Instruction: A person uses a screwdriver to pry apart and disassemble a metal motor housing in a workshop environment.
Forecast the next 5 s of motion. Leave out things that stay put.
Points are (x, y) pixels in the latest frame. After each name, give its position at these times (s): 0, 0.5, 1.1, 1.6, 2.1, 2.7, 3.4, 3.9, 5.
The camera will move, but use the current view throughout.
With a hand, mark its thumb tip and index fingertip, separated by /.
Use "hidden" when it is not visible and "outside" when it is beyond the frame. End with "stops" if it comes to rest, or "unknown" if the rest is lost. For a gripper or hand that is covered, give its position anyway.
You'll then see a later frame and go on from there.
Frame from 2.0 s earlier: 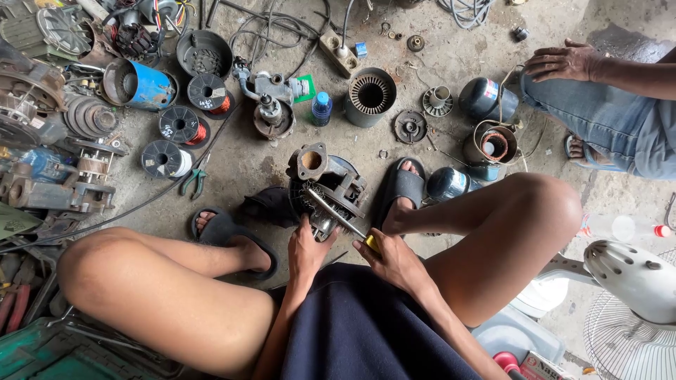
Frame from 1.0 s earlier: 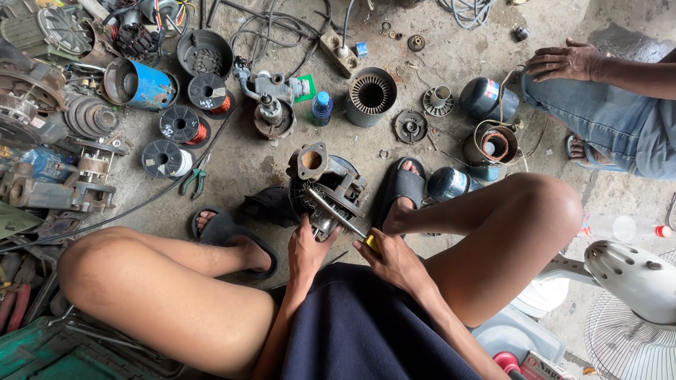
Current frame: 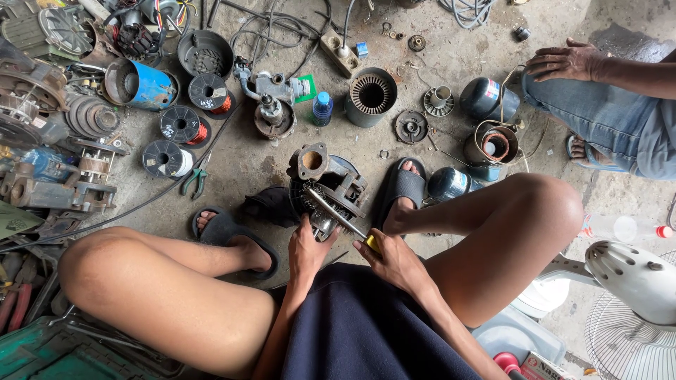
wire brush with yellow handle: (343, 220) (343, 219) (344, 220) (345, 224) (346, 231) (326, 210) (332, 210) (334, 230) (335, 225)
left hand: (340, 227)/(307, 215) (342, 228)/(308, 215) (340, 228)/(309, 217) (338, 232)/(310, 217) (337, 234)/(314, 220) (340, 231)/(320, 219) (337, 233)/(321, 223) (334, 235)/(318, 224) (334, 236)/(324, 233)
right hand: (355, 246)/(366, 243) (355, 246)/(365, 243) (355, 247)/(366, 244) (358, 252)/(369, 250) (361, 259)/(374, 263) (343, 241)/(354, 233) (348, 240)/(361, 233) (351, 256)/(364, 247) (351, 249)/(372, 253)

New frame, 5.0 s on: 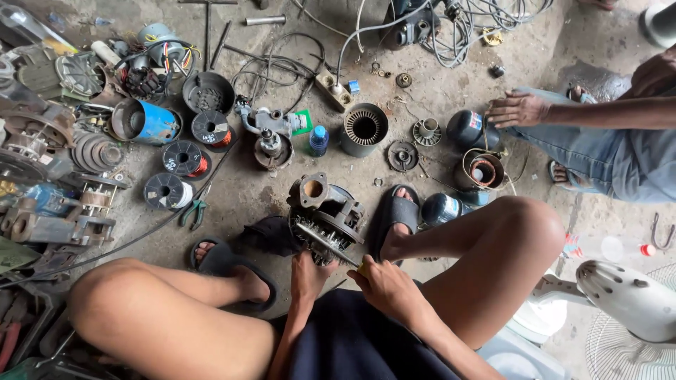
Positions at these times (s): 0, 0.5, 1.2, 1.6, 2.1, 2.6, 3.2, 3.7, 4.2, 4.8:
wire brush with yellow handle: (335, 250) (322, 231) (320, 230) (322, 230) (319, 243) (324, 229) (325, 241) (316, 233) (316, 232) (342, 253)
left hand: (334, 260)/(325, 258) (338, 261)/(320, 249) (338, 259)/(321, 249) (338, 260)/(321, 249) (333, 258)/(317, 245) (336, 257)/(322, 250) (333, 255)/(322, 253) (326, 256)/(319, 255) (325, 258)/(317, 256) (330, 257)/(301, 238)
right hand: (352, 273)/(372, 276) (336, 256)/(351, 252) (336, 258)/(348, 250) (334, 256)/(350, 252) (337, 266)/(355, 263) (340, 259)/(354, 251) (346, 268)/(360, 259) (332, 261)/(346, 248) (334, 261)/(347, 252) (363, 280)/(377, 274)

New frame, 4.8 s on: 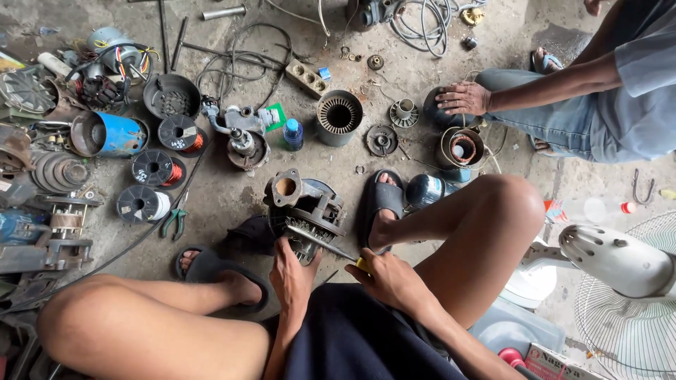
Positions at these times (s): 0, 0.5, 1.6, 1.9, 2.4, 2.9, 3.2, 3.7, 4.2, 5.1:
wire brush with yellow handle: (328, 247) (317, 230) (304, 221) (303, 221) (295, 230) (304, 223) (304, 231) (307, 224) stops
left hand: (318, 252)/(286, 236) (323, 249)/(307, 245) stops
right hand: (352, 272)/(366, 265) (334, 258)/(348, 253) (324, 247)/(340, 238) (323, 242)/(342, 244) (320, 253)/(340, 251) (319, 253)/(337, 247) (323, 261)/(338, 252) (318, 246)/(324, 243) (328, 247)/(335, 255) (327, 243)/(336, 254)

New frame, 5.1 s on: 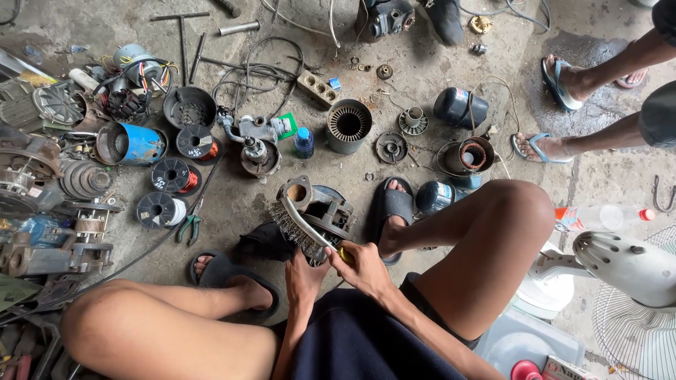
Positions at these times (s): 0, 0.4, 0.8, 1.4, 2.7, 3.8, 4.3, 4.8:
wire brush with yellow handle: (312, 231) (313, 230) (314, 230) (344, 251) (309, 229) (324, 237) (315, 235) (314, 242)
left hand: (331, 255)/(312, 254) (331, 257)/(314, 253) (331, 258)/(311, 249) (336, 257)/(305, 243) (329, 256)/(315, 252) (335, 258)/(316, 258) (334, 259)/(318, 253) (331, 257)/(318, 267)
right hand: (331, 252)/(340, 263) (335, 252)/(340, 262) (336, 254)/(341, 262) (362, 274)/(377, 269) (330, 259)/(344, 250) (343, 263)/(356, 258) (336, 262)/(351, 254) (338, 268)/(353, 264)

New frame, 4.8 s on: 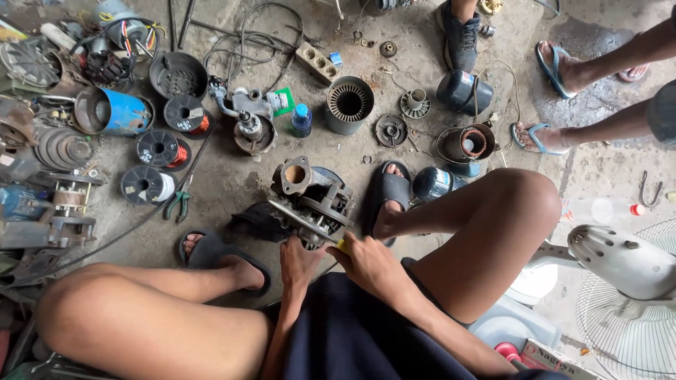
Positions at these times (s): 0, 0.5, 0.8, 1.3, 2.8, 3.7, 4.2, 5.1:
wire brush with yellow handle: (309, 227) (318, 224) (320, 229) (327, 225) (317, 231) (308, 221) (311, 230) (322, 241)
right hand: (334, 254)/(349, 250) (334, 255)/(348, 246) (342, 258)/(357, 251) (341, 251)/(355, 244) (335, 259)/(348, 245) (325, 249)/(341, 235) (332, 261)/(349, 244) (342, 268)/(359, 252)

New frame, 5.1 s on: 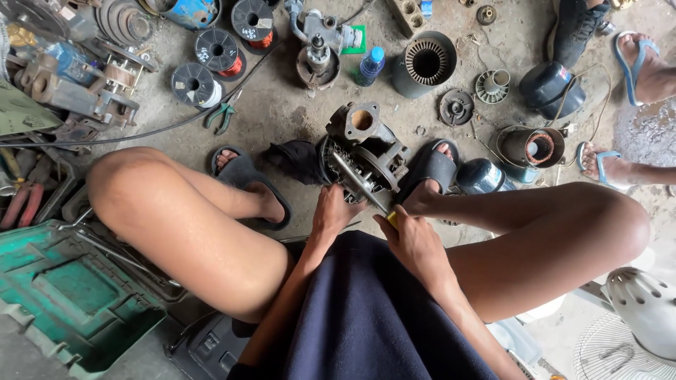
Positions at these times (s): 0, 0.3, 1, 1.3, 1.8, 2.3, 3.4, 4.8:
wire brush with yellow handle: (365, 190) (359, 164) (356, 167) (370, 178) (372, 180) (355, 177) (362, 176) (361, 169)
right hand: (379, 221)/(397, 213) (369, 198)/(384, 191) (365, 198)/(379, 191) (374, 208)/(390, 201) (385, 210)/(397, 205) (373, 209)/(386, 205) stops

